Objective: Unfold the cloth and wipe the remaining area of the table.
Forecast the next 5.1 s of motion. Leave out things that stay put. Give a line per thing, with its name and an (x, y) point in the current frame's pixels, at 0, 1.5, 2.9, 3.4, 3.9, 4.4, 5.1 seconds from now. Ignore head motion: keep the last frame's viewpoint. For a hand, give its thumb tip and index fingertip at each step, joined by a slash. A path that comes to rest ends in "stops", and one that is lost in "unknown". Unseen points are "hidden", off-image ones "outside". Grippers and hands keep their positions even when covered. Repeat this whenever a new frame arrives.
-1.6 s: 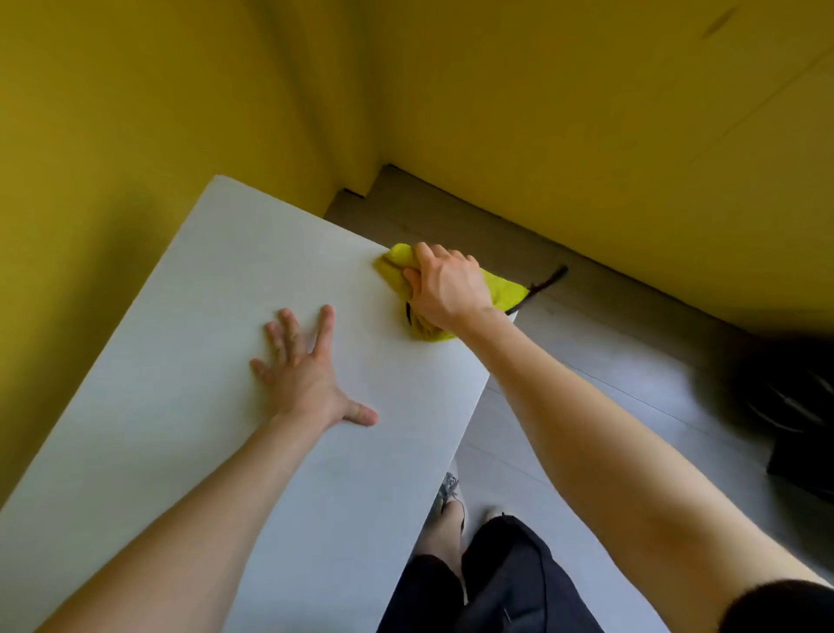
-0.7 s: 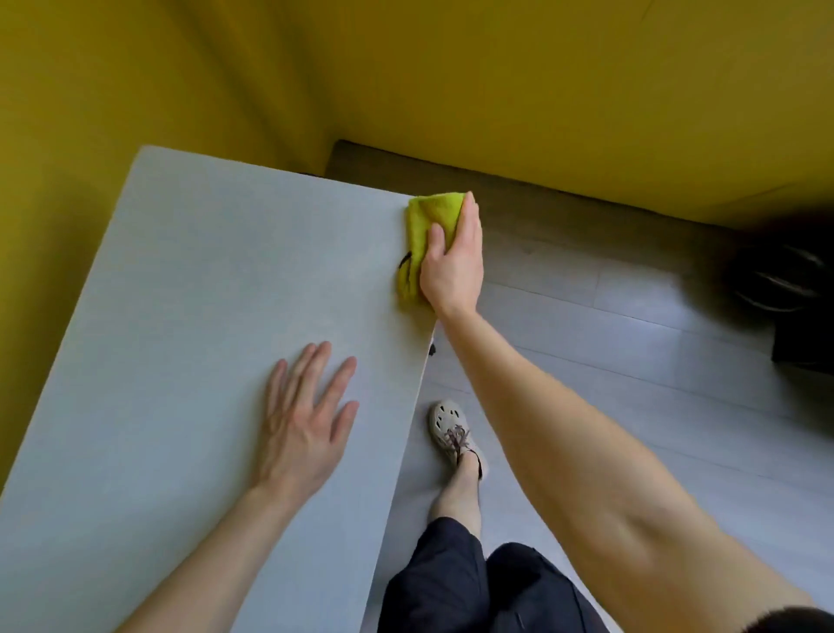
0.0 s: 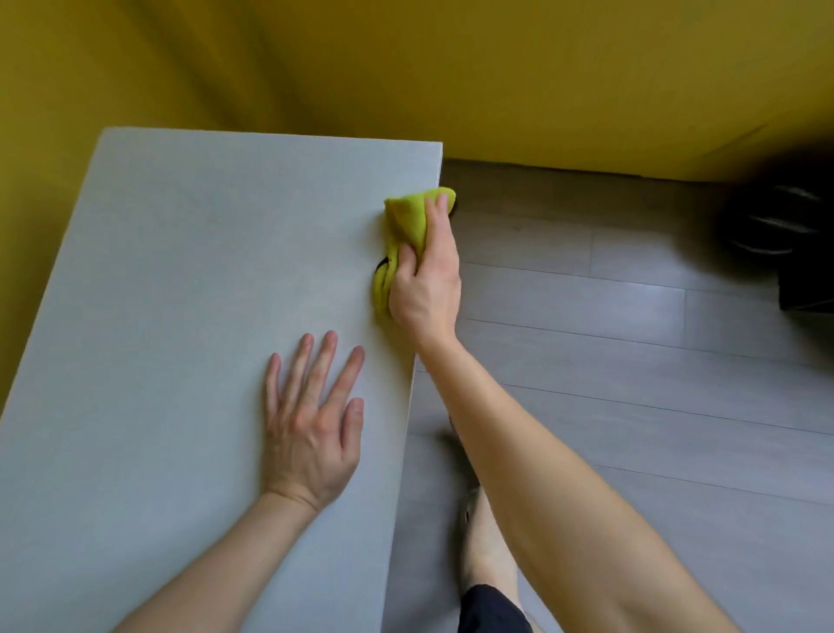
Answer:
yellow-green cleaning cloth with black trim: (407, 243) (411, 239) (389, 400) (372, 511) (360, 569) outside outside
left hand: (350, 391)/(351, 346) (345, 392)/(349, 345) (289, 630)/(283, 580) outside/(279, 585) stops
right hand: (408, 246)/(434, 193) (413, 236)/(441, 192) (386, 409)/(416, 353) (367, 519)/(399, 453) (357, 571)/(390, 506) outside/(369, 626) outside/(375, 624)

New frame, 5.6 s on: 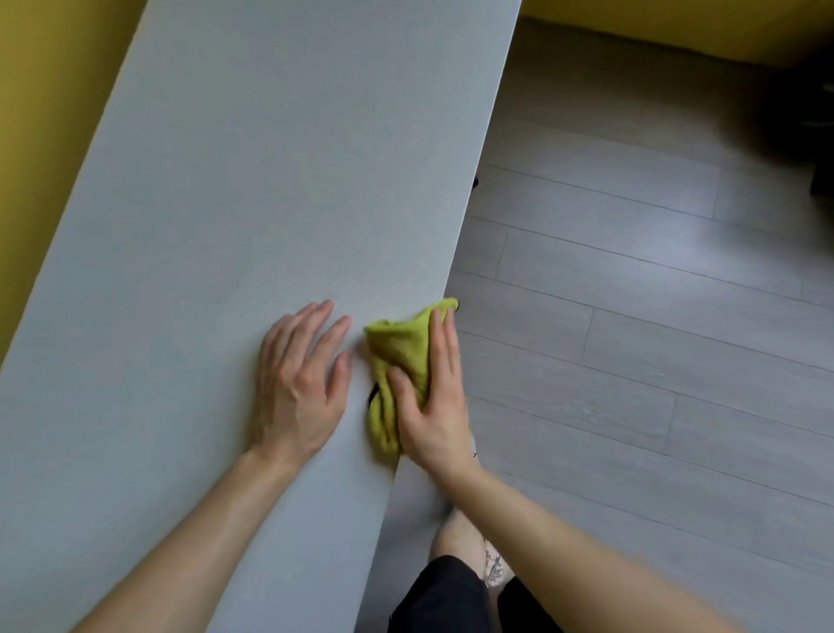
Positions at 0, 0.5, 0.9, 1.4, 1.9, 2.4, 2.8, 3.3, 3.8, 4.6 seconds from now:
yellow-green cleaning cloth with black trim: (400, 372) (379, 459) (421, 283) (418, 308) (394, 386) (355, 557) (378, 450) (370, 491) (345, 573) outside
left hand: (339, 344)/(340, 314) (328, 450)/(321, 399) (326, 447)/(322, 398) (327, 446)/(323, 397) (326, 446)/(322, 397) (325, 444)/(322, 395) (327, 443)/(323, 396) outside/(265, 616) outside outside
right hand: (390, 363)/(431, 303) (372, 453)/(415, 395) (413, 293)/(462, 247) (413, 308)/(461, 263) (392, 387)/(429, 334) (352, 546)/(387, 486) (376, 454)/(419, 402) (360, 508)/(408, 445) (337, 595)/(384, 526) outside

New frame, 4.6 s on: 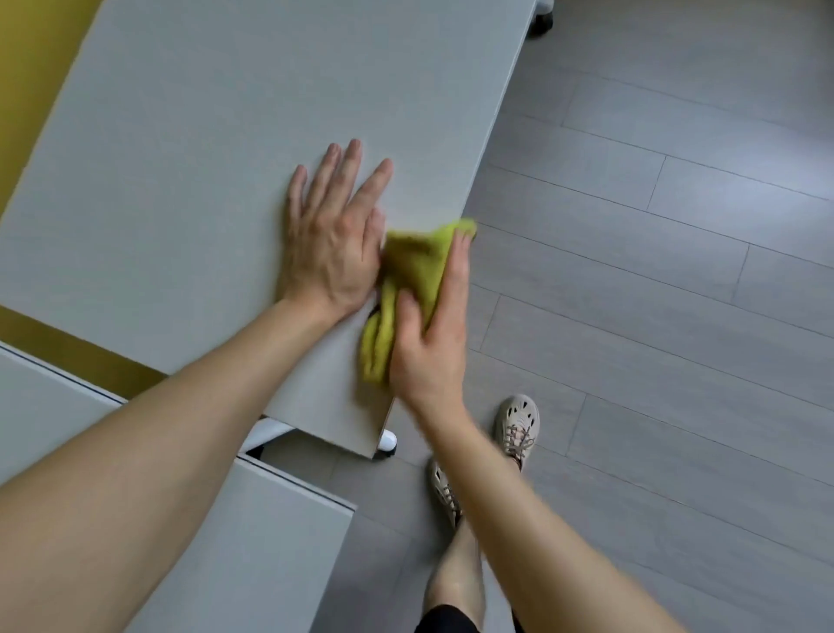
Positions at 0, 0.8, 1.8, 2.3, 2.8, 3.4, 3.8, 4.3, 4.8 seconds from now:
yellow-green cleaning cloth with black trim: (409, 291) (398, 307) (286, 448) (74, 411) (202, 385) (112, 321) (70, 308) (47, 281) (45, 280)
left hand: (375, 205)/(382, 161) (312, 359)/(294, 281) (179, 492)/(241, 358) (29, 369)/(29, 357) (204, 359)/(177, 392) (71, 303)/(51, 320) (11, 300)/(2, 303) (14, 272)/outside (21, 268)/outside
right hand: (405, 295)/(456, 237) (388, 301)/(455, 253) (261, 464)/(290, 366) (8, 322)/(48, 326) (213, 284)/(206, 276) (169, 279)/(106, 262) stops

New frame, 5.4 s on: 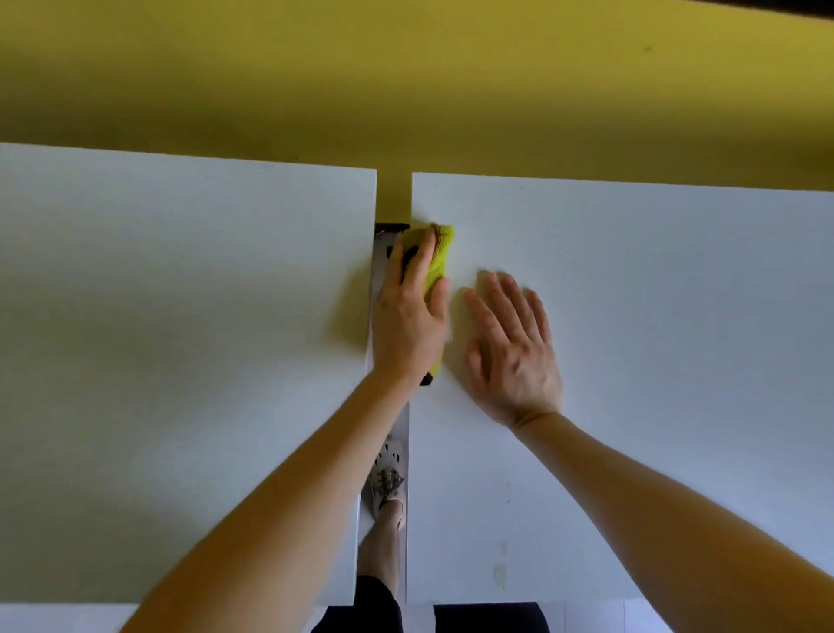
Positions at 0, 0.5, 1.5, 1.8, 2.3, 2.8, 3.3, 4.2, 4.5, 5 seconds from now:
yellow-green cleaning cloth with black trim: (430, 290) (428, 315) (426, 393) (424, 542) (427, 411) (426, 331) (428, 352) (533, 235) (525, 269) (557, 206)
left hand: (444, 271)/(430, 227) (439, 299)/(424, 256) (442, 382)/(424, 332) (439, 526)/(418, 477) (440, 398)/(420, 353) (437, 311)/(421, 269) (436, 335)/(421, 292) (522, 269)/(553, 195) (482, 280)/(463, 228) (466, 301)/(441, 253)
right hand: (476, 335)/(479, 285) (483, 329)/(478, 284) (456, 357)/(451, 308) (468, 348)/(456, 310) (469, 334)/(453, 308) (471, 343)/(455, 305) (488, 292)/(491, 248) (609, 242)/(598, 229) (536, 296)/(531, 240) (547, 218)/(567, 182)

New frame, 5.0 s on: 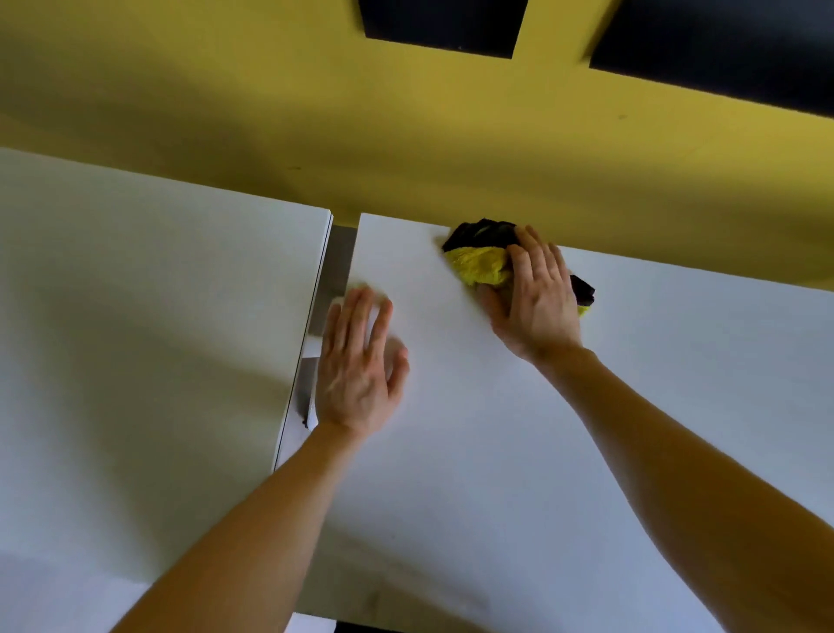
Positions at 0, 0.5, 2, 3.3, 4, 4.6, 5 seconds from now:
yellow-green cleaning cloth with black trim: (502, 265) (449, 252) (388, 245) (386, 246) (475, 260) (557, 269) (728, 297)
left hand: (398, 344)/(379, 297) (396, 343)/(379, 296) (395, 346)/(378, 299) (396, 344)/(379, 300) (449, 348)/(441, 313) (561, 355)/(550, 311) (557, 356)/(551, 312)
right hand: (488, 276)/(516, 243) (436, 250)/(442, 198) (374, 231)/(387, 208) (385, 226)/(399, 213) (476, 252)/(485, 225) (561, 243)/(567, 239) (735, 272)/(740, 267)

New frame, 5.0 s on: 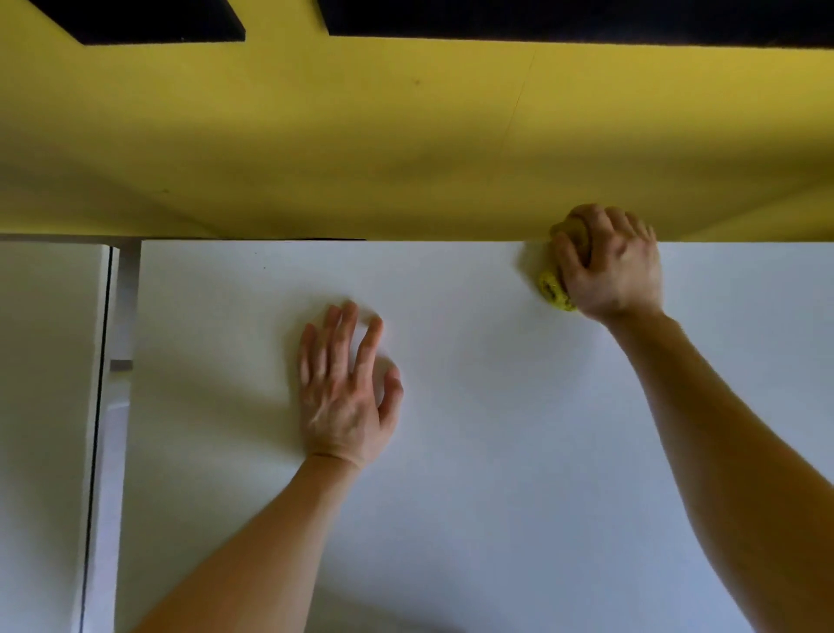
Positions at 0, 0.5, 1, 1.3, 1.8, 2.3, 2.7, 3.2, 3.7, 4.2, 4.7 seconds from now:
yellow-green cleaning cloth with black trim: (568, 264) (547, 264) (369, 268) (591, 263) (532, 270) (381, 274) (560, 264) (579, 270) (532, 277) (630, 275) (808, 264)
left hand: (382, 360)/(366, 314) (383, 360)/(368, 313) (385, 361)/(366, 313) (384, 362)/(366, 313) (385, 362)/(366, 313) (390, 363)/(373, 315) (387, 361)/(370, 314) (389, 362)/(373, 314) (545, 363)/(522, 321) (600, 358)/(586, 315) (601, 358)/(586, 315)
right hand: (564, 235)/(579, 227) (540, 239)/(550, 223) (355, 249)/(374, 226) (576, 236)/(592, 221) (522, 248)/(532, 221) (366, 251)/(373, 227) (557, 237)/(569, 230) (575, 247)/(580, 227) (535, 245)/(537, 229) (634, 234)/(637, 231) (818, 226)/(814, 226)

